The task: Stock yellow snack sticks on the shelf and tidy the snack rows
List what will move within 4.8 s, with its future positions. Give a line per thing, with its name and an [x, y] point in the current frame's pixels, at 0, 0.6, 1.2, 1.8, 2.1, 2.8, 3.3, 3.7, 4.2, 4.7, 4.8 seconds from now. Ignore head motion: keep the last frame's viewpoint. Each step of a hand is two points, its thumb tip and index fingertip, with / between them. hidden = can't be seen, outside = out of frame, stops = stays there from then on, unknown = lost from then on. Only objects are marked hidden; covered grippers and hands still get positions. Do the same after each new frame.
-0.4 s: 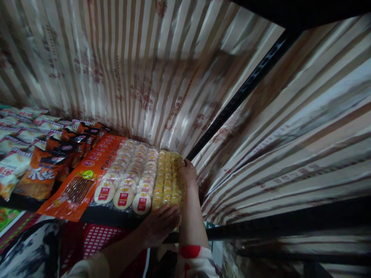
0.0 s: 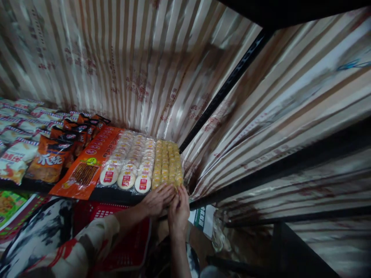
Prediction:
left hand: [168, 204]/[176, 195] [155, 208]/[163, 198] [154, 207]/[162, 198] [150, 210]/[157, 201] [144, 216]/[153, 207] [149, 212]/[158, 204] [160, 212]/[172, 207] [161, 211]/[172, 203] stops
right hand: [178, 196]/[177, 186] [168, 208]/[176, 200] [170, 200]/[175, 196] [170, 202]/[172, 201] [169, 204]/[169, 201] [172, 210]/[168, 204] [173, 212]/[171, 204] [178, 210]/[178, 201] [177, 198]/[181, 191] [180, 193]/[185, 187] [181, 191]/[184, 185]

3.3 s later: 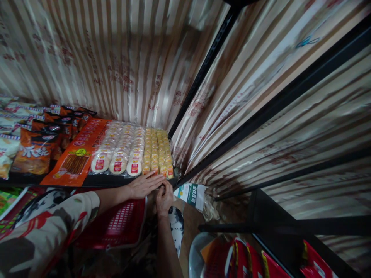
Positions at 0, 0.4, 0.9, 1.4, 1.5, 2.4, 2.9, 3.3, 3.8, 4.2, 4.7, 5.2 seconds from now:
right hand: [164, 187]/[162, 182] [169, 186]/[169, 178] [168, 177]/[171, 171] [170, 171]/[175, 167] [171, 170]/[174, 165] [171, 162]/[172, 160] [173, 156]/[170, 155] [174, 153]/[170, 154] unknown

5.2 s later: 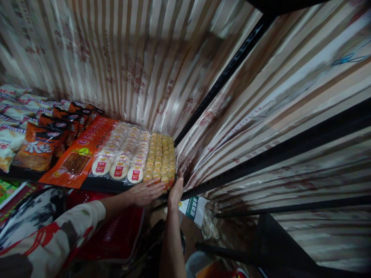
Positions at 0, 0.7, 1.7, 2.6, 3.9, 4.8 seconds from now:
left hand: [155, 199]/[163, 193] [152, 199]/[162, 194] [139, 206]/[147, 196] [137, 200]/[148, 191] [155, 204]/[163, 195] [105, 167]/[105, 155]
right hand: [181, 178]/[180, 172] [162, 202]/[164, 192] [159, 201]/[160, 191] [158, 199]/[160, 190] [165, 198]/[168, 187] [124, 178]/[130, 167]

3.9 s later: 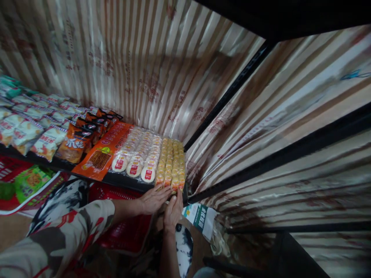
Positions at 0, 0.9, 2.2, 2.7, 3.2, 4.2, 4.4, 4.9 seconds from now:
left hand: [165, 203]/[172, 196] [123, 165]/[123, 155] [124, 166]/[125, 158] [124, 166]/[126, 158] [126, 166]/[127, 158] [136, 134]/[135, 128] [139, 133]/[138, 129] [140, 135]/[139, 129]
right hand: [174, 198]/[178, 189] [139, 175]/[144, 166] [124, 146]/[128, 142] [126, 141]/[130, 138] unknown

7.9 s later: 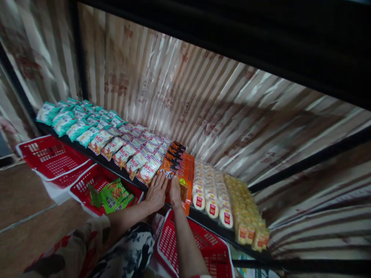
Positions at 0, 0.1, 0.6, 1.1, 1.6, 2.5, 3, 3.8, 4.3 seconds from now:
left hand: [163, 192]/[168, 179] [163, 191]/[168, 179] [163, 192]/[169, 180] [163, 191]/[170, 179] [161, 192]/[170, 179] [131, 174]/[138, 162] [131, 171]/[137, 160] [131, 171]/[136, 160] [130, 170]/[132, 158]

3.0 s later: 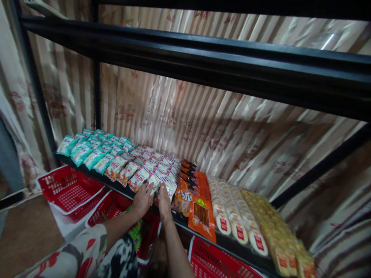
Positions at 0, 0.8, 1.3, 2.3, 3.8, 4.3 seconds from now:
right hand: [162, 186]/[159, 182] [159, 191]/[156, 188] [155, 185]/[153, 185] [154, 185]/[155, 184] [150, 193]/[152, 182] [158, 202]/[165, 193]

